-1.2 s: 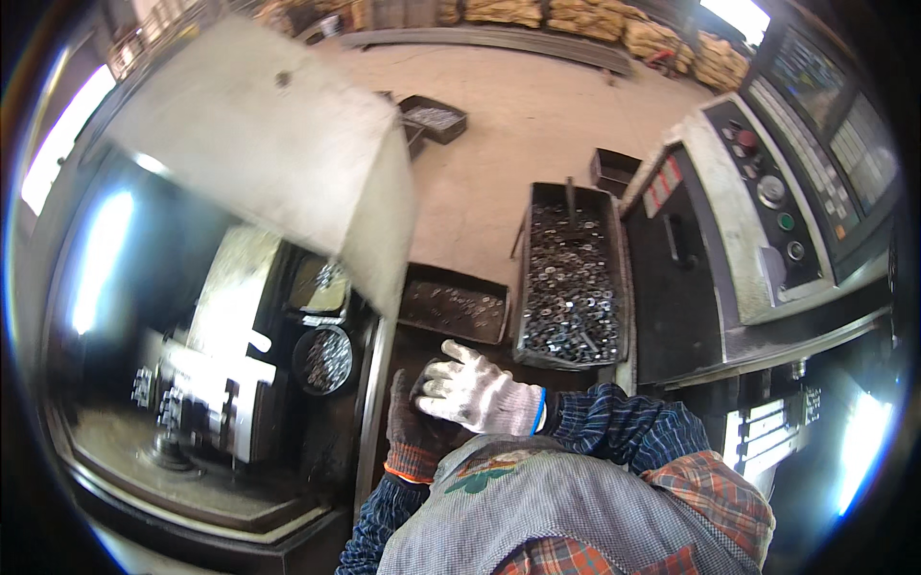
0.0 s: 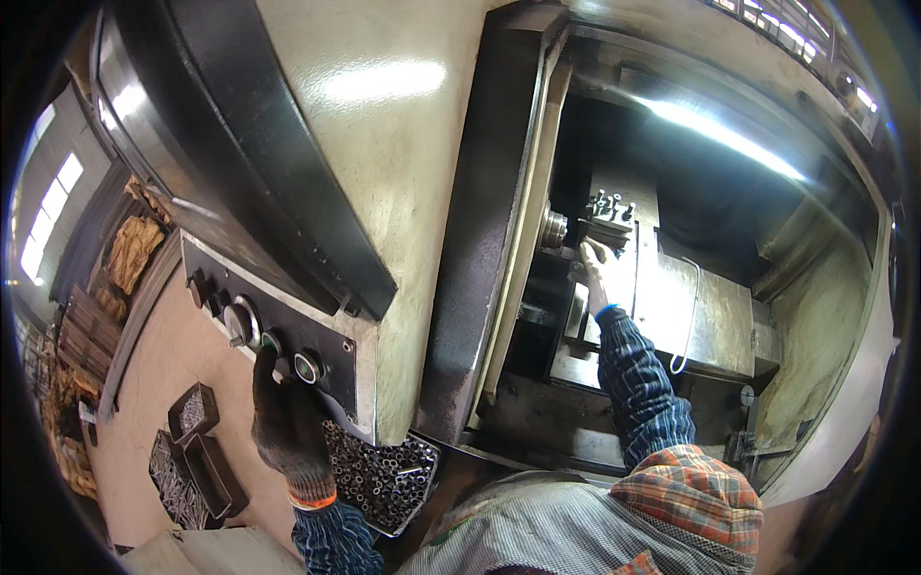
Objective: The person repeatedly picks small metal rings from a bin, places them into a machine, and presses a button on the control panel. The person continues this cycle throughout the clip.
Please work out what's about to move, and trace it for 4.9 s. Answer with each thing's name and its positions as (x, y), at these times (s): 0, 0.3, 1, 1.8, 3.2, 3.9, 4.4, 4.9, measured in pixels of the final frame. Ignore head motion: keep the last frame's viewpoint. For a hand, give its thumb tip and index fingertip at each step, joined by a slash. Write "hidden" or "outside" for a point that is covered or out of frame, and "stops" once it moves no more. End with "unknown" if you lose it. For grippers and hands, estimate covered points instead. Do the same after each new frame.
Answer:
left hand: (287, 378)/(258, 342) (289, 383)/(266, 346) (286, 389)/(265, 357) (283, 392)/(264, 361) (364, 429)/(323, 383) unknown
right hand: (584, 247)/(584, 240) (575, 223)/(579, 220) (575, 232)/(567, 237) (570, 231)/(565, 235) (620, 225)/(625, 201) outside unknown

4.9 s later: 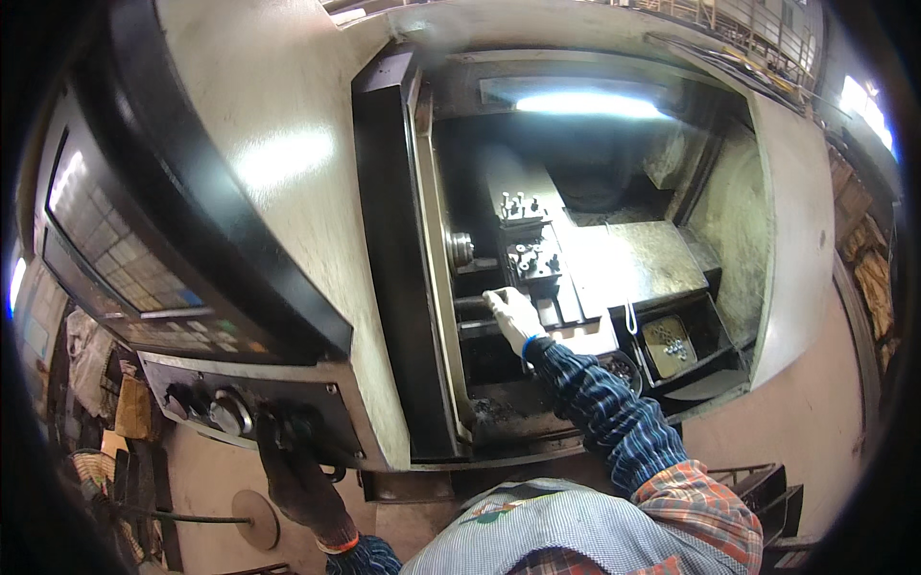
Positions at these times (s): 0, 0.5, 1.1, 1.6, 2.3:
small shiny metal ring: (499, 295) hidden hidden (474, 255) hidden
left hand: (286, 444)/(260, 417) (295, 455)/(259, 432) (298, 461)/(260, 445) (277, 462)/(240, 447) (276, 444)/(246, 428)
right hand: (487, 296)/(492, 299) (485, 239)/(488, 238) (472, 240)/(476, 239) (487, 246)/(480, 250) (452, 255)/(475, 253)

